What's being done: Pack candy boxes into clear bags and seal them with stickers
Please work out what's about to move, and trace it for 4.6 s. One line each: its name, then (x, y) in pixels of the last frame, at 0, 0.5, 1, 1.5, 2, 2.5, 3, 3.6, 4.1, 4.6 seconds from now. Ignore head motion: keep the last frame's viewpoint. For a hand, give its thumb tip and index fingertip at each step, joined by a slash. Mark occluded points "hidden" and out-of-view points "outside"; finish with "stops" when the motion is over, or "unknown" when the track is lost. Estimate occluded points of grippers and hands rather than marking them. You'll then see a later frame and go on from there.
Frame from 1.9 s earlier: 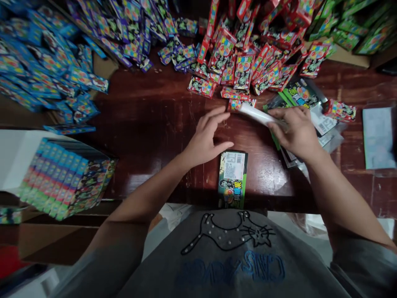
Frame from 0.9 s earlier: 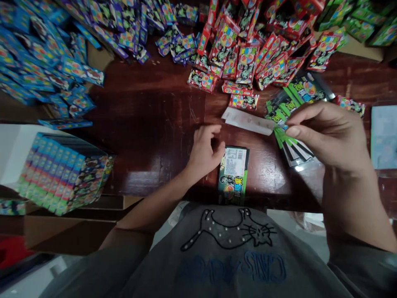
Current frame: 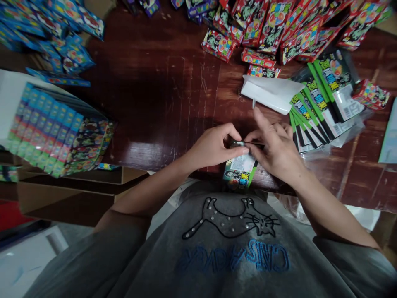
green and black printed clear bag: (241, 166) (252, 130) (236, 163) (237, 165) (239, 168) (240, 168) hidden hidden hidden hidden
green and black printed clear bag: hidden hidden hidden hidden hidden hidden (168, 129) (156, 129) stops
green and black printed clear bag: hidden hidden hidden hidden hidden hidden hidden (258, 142) (222, 159) (218, 140)
left hand: (243, 150)/(240, 142) (222, 151)/(217, 130) (229, 150)/(230, 144) (234, 147)/(232, 148) (236, 154)/(236, 151) (238, 154)/(236, 153) (159, 90)/(158, 81) (269, 133)/(266, 130) (236, 152)/(229, 158) (222, 133)/(222, 127)
right hand: (247, 146)/(248, 112) (276, 136)/(317, 108) (249, 152)/(264, 118) (251, 151)/(266, 116) (263, 155)/(262, 130) (245, 152)/(244, 142) (326, 99)/(338, 85) (270, 150)/(277, 123) (238, 143)/(239, 137) unknown

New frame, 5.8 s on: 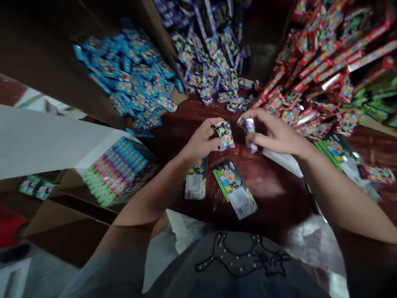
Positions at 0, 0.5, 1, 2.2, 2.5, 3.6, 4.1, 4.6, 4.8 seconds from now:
purple candy box: (225, 135) (272, 188) (274, 191) (274, 191) (274, 191) (274, 191) (274, 191) (275, 191) (270, 192)
purple candy box: (250, 134) (281, 193) (288, 205) stops
blue candy box: hidden hidden hidden (221, 138) (214, 164) (252, 182) (256, 184) stops
blue candy box: hidden hidden hidden hidden hidden (299, 202) (302, 200) (291, 199) (299, 209)
left hand: (224, 141)/(223, 122) (269, 190)/(278, 179) (177, 119)/(173, 95) (226, 138)/(221, 131) (219, 168)/(219, 156) (246, 196)/(259, 169) (251, 194)/(269, 169) (267, 210)/(280, 173) (270, 205)/(286, 175)
right hand: (249, 137)/(241, 119) (297, 200)/(291, 182) (258, 157)/(252, 136) (206, 98)/(200, 86) (171, 114)/(163, 97) (295, 215)/(296, 190) (300, 216)/(304, 184) (294, 216)/(291, 185) (304, 224)/(301, 193)

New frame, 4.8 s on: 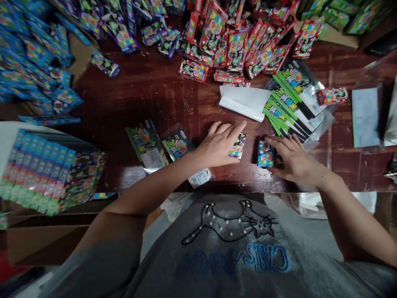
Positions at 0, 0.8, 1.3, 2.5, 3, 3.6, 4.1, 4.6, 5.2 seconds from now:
green and black printed clear bag: (185, 155) (185, 155) (185, 155) (185, 155) (185, 155) (188, 157) (167, 183) (171, 179) (181, 176)
purple candy box: (238, 146) (234, 144) (234, 144) hidden hidden (235, 147) (234, 141) (227, 160) (226, 160)
blue candy box: (218, 140) (218, 139) (218, 139) (218, 139) (218, 139) (218, 139) (216, 143) (207, 163) (210, 167)
red candy box: (332, 96) (332, 96) hidden (261, 143) (258, 145) hidden hidden (247, 146) (247, 146)
green candy box: hidden hidden hidden (272, 154) (281, 141) (275, 142) (271, 143) stops
left hand: (238, 158)/(248, 122) (283, 95)/(298, 79) (325, 95)/(346, 61) (263, 134)/(251, 135) (259, 139)/(255, 128) (188, 168)/(211, 163) (186, 190)/(186, 162) (194, 184)/(182, 162) (199, 184)/(195, 160)
right hand: (269, 165)/(264, 137) (347, 87)/(343, 83) outside (280, 149)/(278, 140) (286, 160)/(279, 150) (236, 174)/(224, 131) (229, 158)/(215, 119) (215, 172)/(202, 149) (228, 174)/(216, 149)

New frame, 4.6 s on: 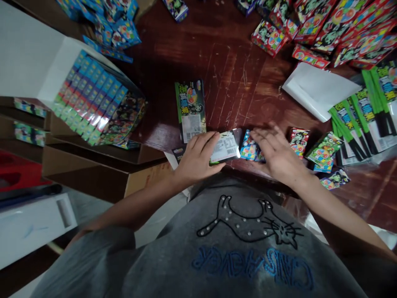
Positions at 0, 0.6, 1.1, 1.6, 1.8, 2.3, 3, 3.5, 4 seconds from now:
green and black printed clear bag: (212, 149) (225, 150) (234, 156) (241, 156) (246, 159) (243, 156) (238, 153) (242, 152) (248, 150)
purple candy box: (261, 151) (259, 151) (262, 154) (265, 152) (264, 158) hidden hidden hidden hidden
red candy box: (298, 142) (298, 142) (298, 142) (298, 142) (298, 142) (298, 142) (266, 154) (268, 150) hidden
green candy box: (324, 150) (324, 150) (324, 150) (324, 150) (324, 150) (316, 154) (275, 158) (280, 152) (275, 150)
left hand: (223, 163)/(223, 135) (228, 164)/(236, 139) (235, 170)/(244, 143) (240, 169)/(249, 140) (241, 171)/(253, 143) (241, 168)/(250, 141) (240, 166)/(246, 139) (242, 165)/(251, 139) (247, 165)/(257, 138)
right hand: (250, 158)/(249, 129) (264, 164)/(262, 134) (264, 167)/(257, 140) (272, 172)/(275, 133) (263, 179)/(266, 140) (295, 168)/(308, 124) (261, 167)/(261, 143) (281, 171)/(281, 131) (278, 163)/(269, 137)

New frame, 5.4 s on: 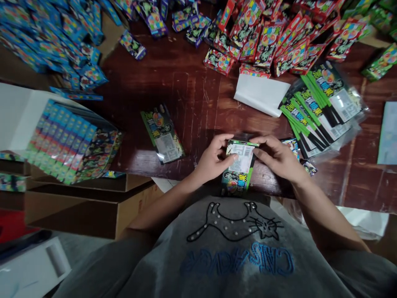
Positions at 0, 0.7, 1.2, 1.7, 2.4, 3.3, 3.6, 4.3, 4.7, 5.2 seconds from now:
white sticker sheet: (261, 94) (261, 94) (261, 94) (260, 95) (246, 123) (256, 112) (257, 115) (258, 117) (258, 114) (259, 107)
left hand: (235, 158)/(232, 139) (226, 144)/(226, 133) (236, 147)/(235, 147) (231, 143)/(231, 141) (248, 115)/(227, 80) (245, 106)/(239, 92) (249, 112)/(244, 88) (251, 97)/(245, 98) (262, 94)/(252, 97) (250, 80)/(245, 85)
right hand: (254, 153)/(252, 144) (251, 153)/(248, 143) (250, 148)/(250, 151) (271, 89)/(272, 84) (251, 131)/(252, 114) (268, 104)/(269, 104) (271, 100)/(270, 104) (274, 97)/(275, 103) (272, 97)/(271, 99) (284, 94)/(280, 97)

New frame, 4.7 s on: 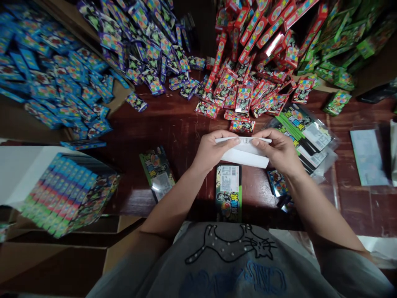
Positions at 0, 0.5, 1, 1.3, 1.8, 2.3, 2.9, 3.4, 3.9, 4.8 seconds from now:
white sticker sheet: (244, 151) (244, 145) (240, 142) (229, 137) stops
green and black printed clear bag: (228, 192) (228, 192) (228, 192) (228, 192) (235, 202) (236, 204) (238, 168) (233, 200) (226, 206) (229, 208)
left hand: (243, 141)/(236, 139) (231, 131)/(228, 131) (230, 126)/(225, 134) (219, 137)/(210, 130) (227, 184)/(231, 181) (232, 192)/(230, 187) (216, 193)/(207, 179) (228, 207)/(226, 180) (213, 192)/(213, 188) (220, 194)/(221, 192)
right hand: (251, 142)/(252, 141) (260, 139)/(260, 139) (259, 136)/(258, 133) (271, 139)/(273, 136) (235, 187)/(229, 167) (236, 188)/(227, 170) (259, 179)/(283, 151) (241, 193)/(245, 162) (230, 196)/(237, 163) (228, 197)/(229, 191)

